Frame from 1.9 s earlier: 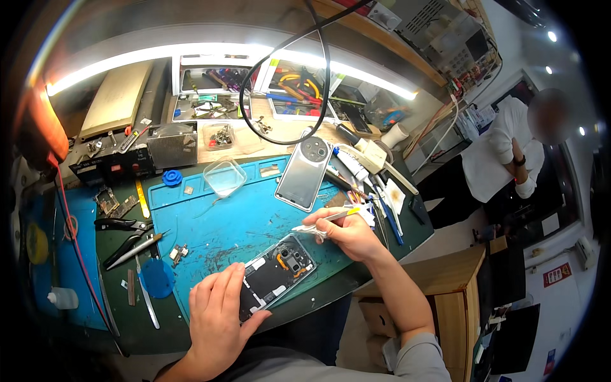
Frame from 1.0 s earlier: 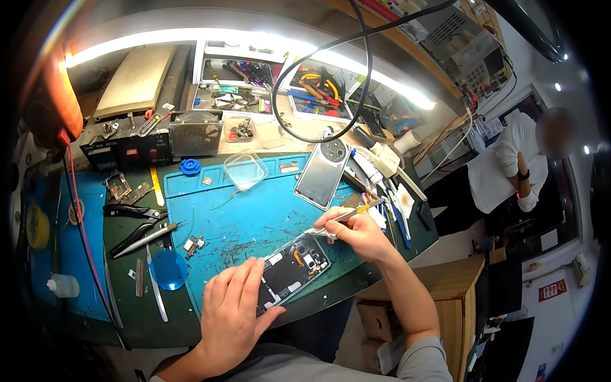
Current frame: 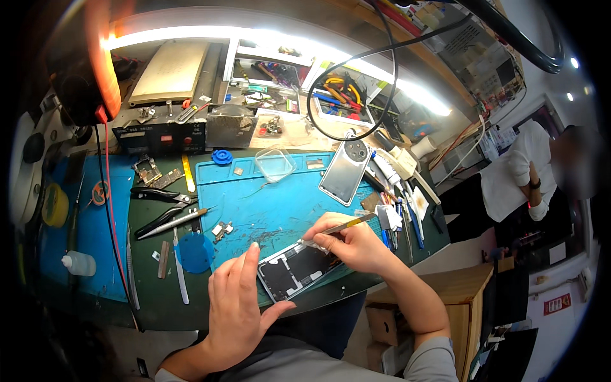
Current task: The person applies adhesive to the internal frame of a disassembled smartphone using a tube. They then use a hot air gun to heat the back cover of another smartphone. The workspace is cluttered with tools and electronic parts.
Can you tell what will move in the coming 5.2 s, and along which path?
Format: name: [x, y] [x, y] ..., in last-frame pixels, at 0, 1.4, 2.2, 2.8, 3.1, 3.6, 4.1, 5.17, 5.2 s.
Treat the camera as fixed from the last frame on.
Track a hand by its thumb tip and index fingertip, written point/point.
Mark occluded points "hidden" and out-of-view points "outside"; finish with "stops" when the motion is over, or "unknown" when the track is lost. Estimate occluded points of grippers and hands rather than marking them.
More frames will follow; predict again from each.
opened smartphone body: [298, 267] [302, 259] [302, 263] [302, 262] [301, 263] [300, 262] [299, 262] [296, 255] [296, 255]
yellow-handled metal tweezers: [339, 227] [307, 300] [332, 312] [353, 298] [362, 292] [384, 275] [392, 270] [387, 343] [384, 334]
small white cleaning wipe: [314, 244] [273, 284] [295, 309] [315, 296] [326, 289] [347, 274] [354, 266] [361, 338] [362, 340]
left hand: [287, 308]/[255, 248] [281, 310]/[247, 251] [276, 312]/[251, 254] [275, 310]/[248, 252] [273, 310]/[246, 252] [269, 310]/[240, 252] [266, 310]/[237, 252] [350, 330]/[350, 316] [353, 331]/[352, 315]
right hand: [316, 239]/[309, 238] [284, 291]/[274, 285] [302, 309]/[293, 305] [323, 296]/[315, 292] [333, 289]/[326, 284] [354, 272]/[348, 269] [361, 264]/[357, 260] [368, 340]/[372, 329] [357, 341]/[366, 328]

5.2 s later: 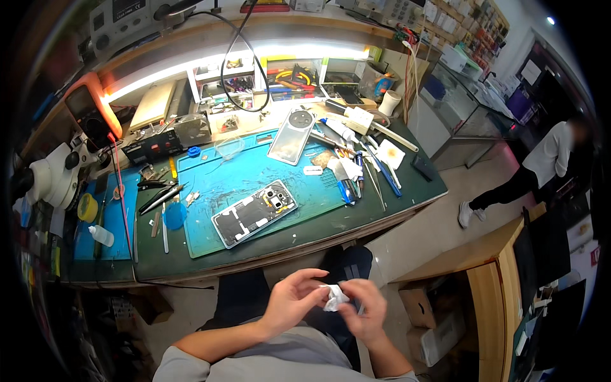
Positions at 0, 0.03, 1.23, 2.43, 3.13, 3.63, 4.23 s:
yellow-handled metal tweezers: [351, 298] [348, 287] hidden [381, 161] stops
small white cleaning wipe: [334, 298] [336, 300] hidden [393, 167] stops
white and blue B-7000 glue tube: [340, 130] [340, 130] [353, 128] [323, 291] [329, 257] [383, 231] [393, 210]
small white glue cap: [358, 143] [358, 143] hidden [277, 284] [275, 263] [223, 178] [222, 177]
left hand: [320, 289]/[323, 275] [327, 291]/[328, 275] [234, 233]/[220, 189] [277, 282]/[278, 303] [272, 261]/[274, 272] [222, 183]/[219, 172] [252, 238]/[246, 181]
right hand: [345, 301]/[346, 287] [334, 304]/[339, 287] [359, 134]/[366, 126] [310, 305]/[296, 282] [329, 274]/[314, 255] [401, 235]/[378, 228] [410, 212]/[391, 200]

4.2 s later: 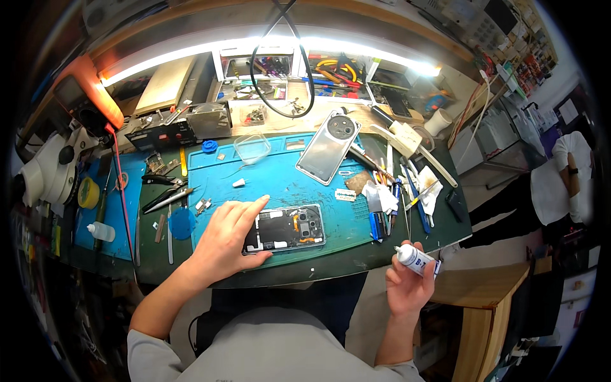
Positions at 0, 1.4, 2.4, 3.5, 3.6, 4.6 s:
white and blue B-7000 glue tube: [418, 261] [260, 211] stops
left hand: [265, 256]/[266, 197] [206, 260]/[198, 242] [211, 270]/[213, 260] stops
right hand: [433, 260]/[418, 242] [245, 226]/[245, 219] stops

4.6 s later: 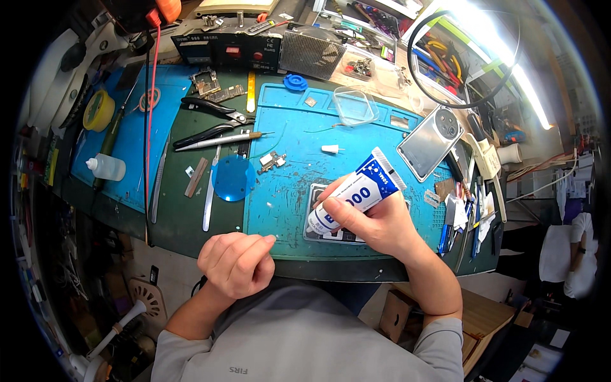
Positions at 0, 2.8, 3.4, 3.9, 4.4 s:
white and blue B-7000 glue tube: [356, 195] [361, 184] [362, 182] [363, 180] [363, 177]
right hand: [327, 206]/[324, 199] [332, 190]/[331, 187] [333, 188]/[332, 186] [334, 187]/[334, 180] [335, 183]/[334, 177]

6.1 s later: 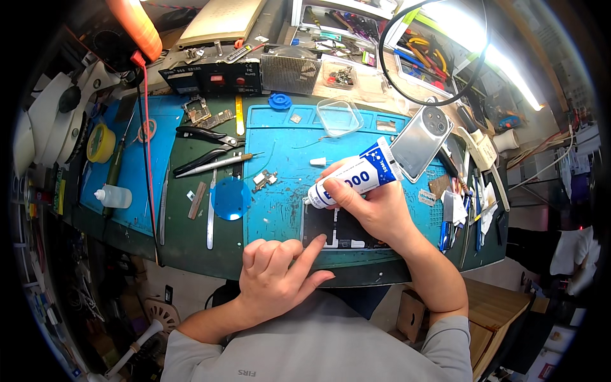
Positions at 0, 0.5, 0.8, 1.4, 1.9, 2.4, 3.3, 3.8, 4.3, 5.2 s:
white and blue B-7000 glue tube: [353, 178] [355, 177] [356, 176] [395, 160] [361, 164] [360, 165] [358, 164] [359, 164] [362, 164] [366, 165]
right hand: [326, 184]/[325, 178] [329, 184]/[327, 176] [330, 182]/[328, 174] [408, 142]/[376, 147] [339, 172]/[335, 165] [337, 174]/[334, 168] [335, 169]/[336, 170] [335, 170]/[336, 171] [338, 170]/[338, 171] [345, 171]/[343, 170]

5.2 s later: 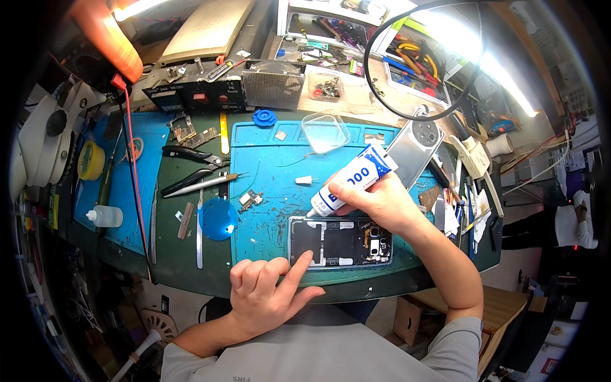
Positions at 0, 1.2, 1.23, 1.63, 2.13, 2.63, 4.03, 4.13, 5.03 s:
white and blue B-7000 glue tube: [353, 180] [363, 180] [363, 180] [367, 180] [373, 182] [378, 183] [392, 183] stops
right hand: [331, 188]/[330, 185] [343, 187]/[341, 185] [343, 187]/[341, 185] [348, 188]/[344, 186] [354, 187]/[352, 187] [360, 189]/[357, 186] [374, 190]/[372, 183] [374, 191]/[372, 183] [380, 191]/[378, 181]

